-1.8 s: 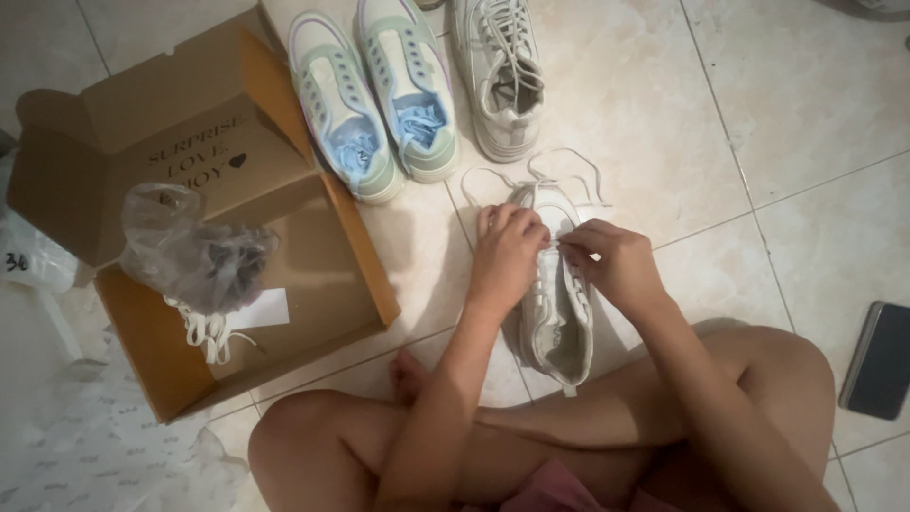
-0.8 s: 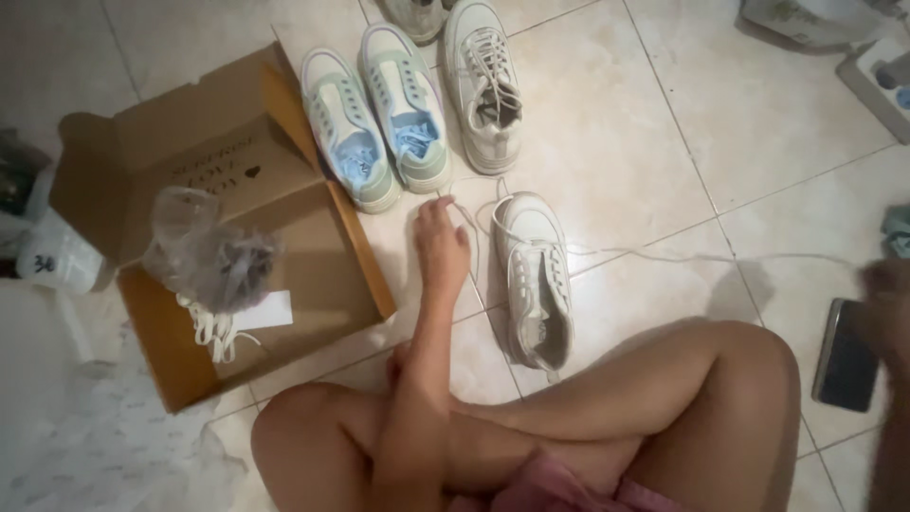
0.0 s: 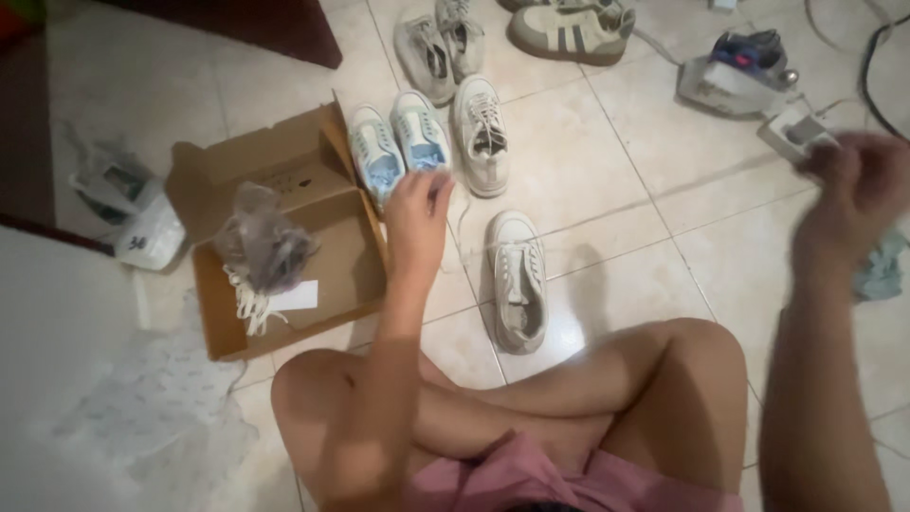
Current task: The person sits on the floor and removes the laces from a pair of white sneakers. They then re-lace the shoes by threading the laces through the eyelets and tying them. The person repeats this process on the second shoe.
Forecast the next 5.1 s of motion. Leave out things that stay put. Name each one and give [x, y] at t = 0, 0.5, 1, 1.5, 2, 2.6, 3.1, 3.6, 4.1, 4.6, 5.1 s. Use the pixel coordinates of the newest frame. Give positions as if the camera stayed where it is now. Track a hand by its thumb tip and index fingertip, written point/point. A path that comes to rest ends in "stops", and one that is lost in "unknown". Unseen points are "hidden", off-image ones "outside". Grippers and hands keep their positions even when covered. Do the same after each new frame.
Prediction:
white shoelace: [547, 235] [550, 248] [563, 215] [559, 164] [558, 132] [572, 126] [579, 133] [565, 133] [567, 113] [569, 109] [571, 125]
left hand: [450, 183]/[445, 179] [418, 54]/[411, 27] outside outside outside outside outside outside outside outside outside
right hand: [845, 153]/[842, 154] outside outside outside [532, 221]/[536, 216] [624, 91]/[625, 62] outside [617, 86]/[623, 53] [536, 221]/[540, 219] [547, 211]/[551, 180] outside

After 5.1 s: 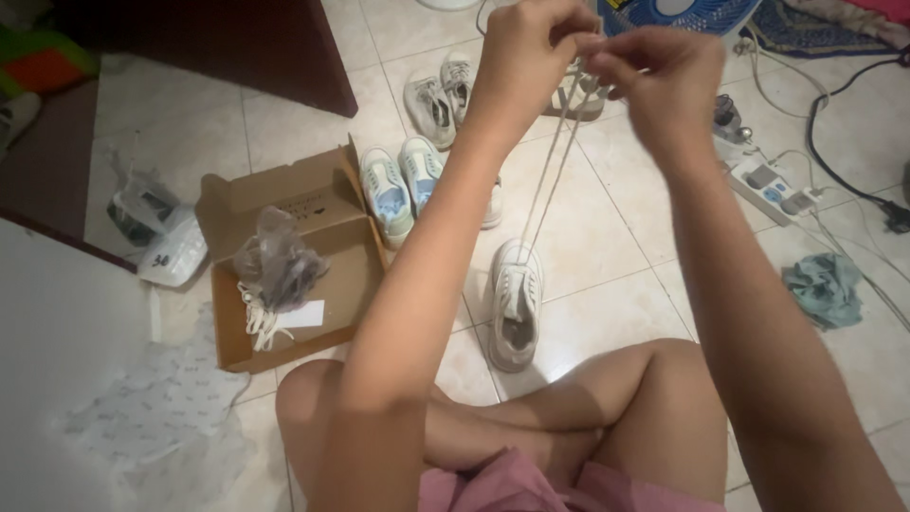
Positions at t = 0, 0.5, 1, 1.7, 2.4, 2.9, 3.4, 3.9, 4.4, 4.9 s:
white shoelace: [550, 171] [549, 181] [549, 168] [547, 169] [540, 241] [512, 281] [514, 296] stops
left hand: [595, 34]/[594, 23] [581, 30]/[577, 41] [584, 24]/[578, 25] [576, 26]/[572, 25] [550, 60]/[543, 78] [461, 258]/[452, 240] [536, 313]/[522, 289] [528, 316]/[526, 293] stops
right hand: [597, 50]/[598, 42] [588, 103]/[592, 89] [524, 272]/[530, 267] [529, 273]/[531, 265] [656, 82]/[650, 82] [615, 243]/[598, 247] [538, 295]/[534, 290] [539, 298]/[533, 289] [532, 300]/[529, 289] [531, 301]/[523, 288]

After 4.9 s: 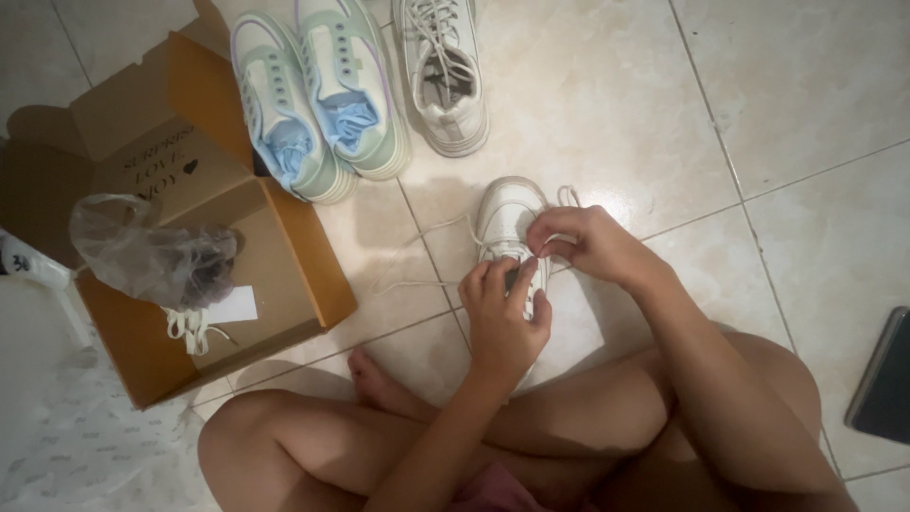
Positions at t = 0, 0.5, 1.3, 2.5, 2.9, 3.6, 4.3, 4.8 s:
white sneaker: [510, 273] [509, 275] [513, 276] [502, 284] [499, 287] [500, 284] [483, 301] [473, 332]
white shoelace: [518, 249] [518, 250] [531, 249] [507, 237] [527, 247] [501, 236] [486, 238] [453, 342]
left hand: [539, 295]/[533, 260] [539, 294]/[532, 259] [539, 277]/[532, 269] [508, 427]/[487, 383] [532, 323]/[498, 258] [477, 234]/[468, 227] [456, 244]/[453, 256] [417, 419]/[428, 418]
right hand: [545, 255]/[533, 240] [542, 254]/[534, 239] [547, 253]/[528, 232] [546, 269]/[521, 229] [537, 280]/[539, 270] [530, 263]/[534, 235] [511, 269]/[514, 235] [433, 441]/[422, 391]

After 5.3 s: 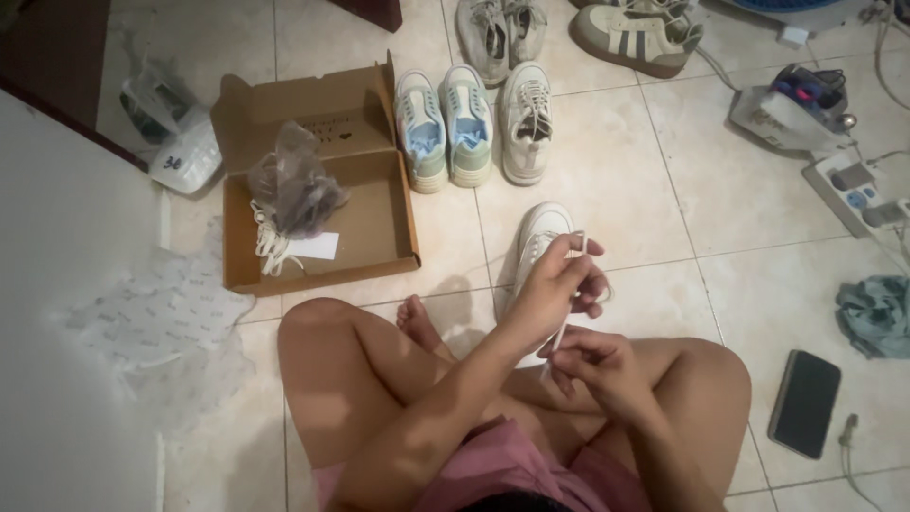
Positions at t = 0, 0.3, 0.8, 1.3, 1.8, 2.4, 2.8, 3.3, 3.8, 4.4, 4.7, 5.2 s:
white shoelace: [573, 290] [570, 248] [582, 214] [542, 224] [538, 226] [536, 227] [536, 229] [538, 229] [534, 234] stops
left hand: [586, 254]/[598, 251] [545, 228]/[540, 230] [538, 250]/[527, 253] [529, 245]/[525, 242] [526, 253]/[524, 253] [529, 256]/[526, 254] [529, 255]/[526, 253] [532, 255]/[528, 252] [532, 255]/[530, 249] [540, 253]/[530, 252] stops
right hand: [558, 355]/[547, 349] [698, 233]/[699, 244] [711, 132]/[719, 126] [542, 235]/[539, 229] [543, 238]/[538, 232] [541, 240]/[535, 230] [540, 241]/[534, 229] [540, 239]/[534, 226] [544, 241]/[538, 234] [542, 238]/[535, 227] [538, 238]/[534, 225] [542, 238]/[542, 222]

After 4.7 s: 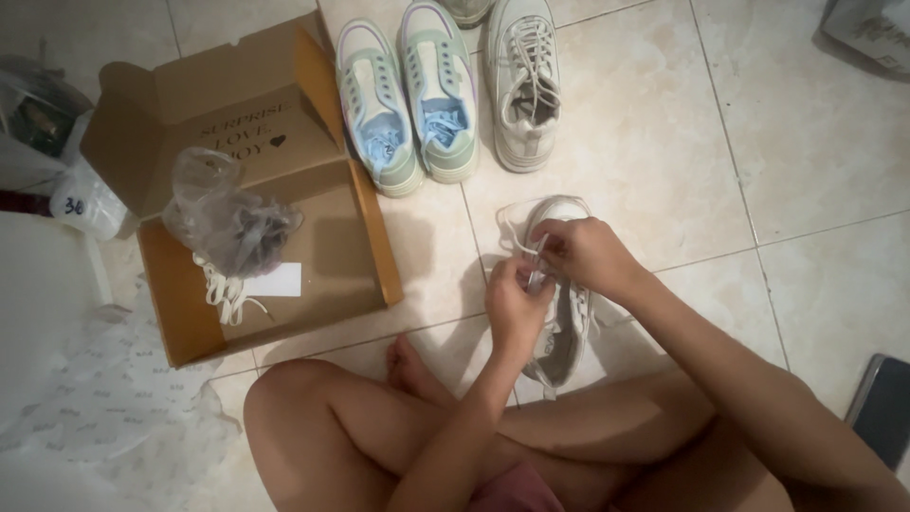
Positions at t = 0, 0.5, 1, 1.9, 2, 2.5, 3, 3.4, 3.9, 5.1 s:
white sneaker: [556, 296] [558, 295] [555, 293] [557, 287] [559, 291] [562, 316] [548, 326] [562, 381] stops
white shoelace: [533, 252] [536, 253] [531, 262] [533, 329] [532, 348] [538, 375] [545, 364] [530, 394] [568, 309] [639, 243]
left hand: [550, 280]/[533, 270] [548, 278]/[534, 274] [544, 280]/[522, 269] [550, 271]/[524, 262] [551, 270]/[525, 260] [545, 336]/[554, 314] [538, 377]/[550, 368] [520, 399]/[528, 392] [550, 247]/[554, 238] outside
right hand: [542, 257]/[537, 238] [547, 255]/[547, 234] [554, 279]/[538, 268] [548, 412]/[527, 378] [549, 420]/[533, 381] [564, 411]/[571, 369] [532, 313]/[565, 248] [541, 304]/[583, 254] [733, 262]/[718, 254] [848, 26]/outside

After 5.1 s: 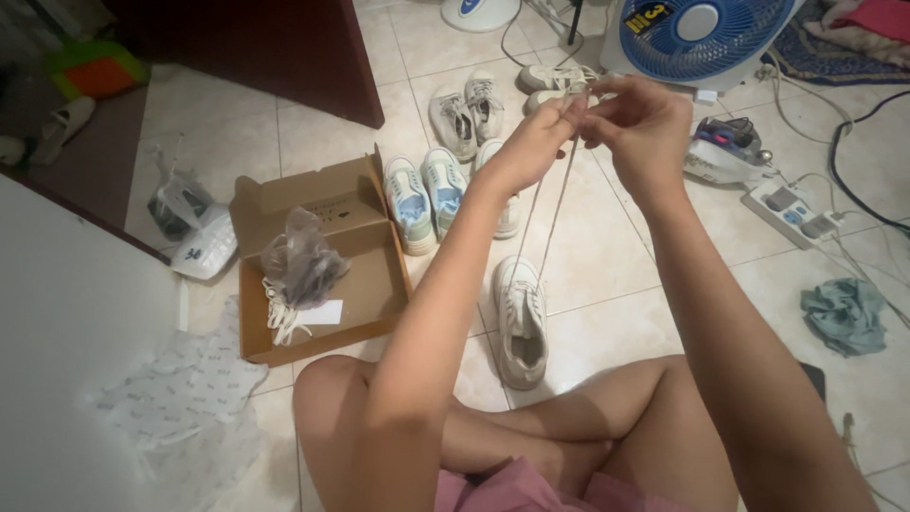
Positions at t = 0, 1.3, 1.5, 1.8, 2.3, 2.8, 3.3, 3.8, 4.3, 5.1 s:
white shoelace: [547, 235] [514, 288] [531, 284] [546, 263] [542, 244] [538, 232] [540, 230] [540, 237] [534, 256] [518, 243]
left hand: [578, 102]/[586, 96] [463, 89]/[481, 110] [461, 88]/[484, 102] [531, 103]/[547, 103] [576, 115]/[574, 98] [569, 101]/[565, 91] [585, 116]/[585, 102] [570, 112]/[568, 101] [565, 131]/[559, 121] [541, 133]/[538, 126]
right hand: [584, 115]/[593, 93] [519, 288]/[519, 292] [559, 222]/[550, 231] [605, 131]/[593, 143] [578, 119]/[570, 121] [556, 234]/[557, 211] [524, 307]/[525, 298] [535, 306]/[535, 306] [530, 318]/[530, 314] [528, 324]/[531, 303]

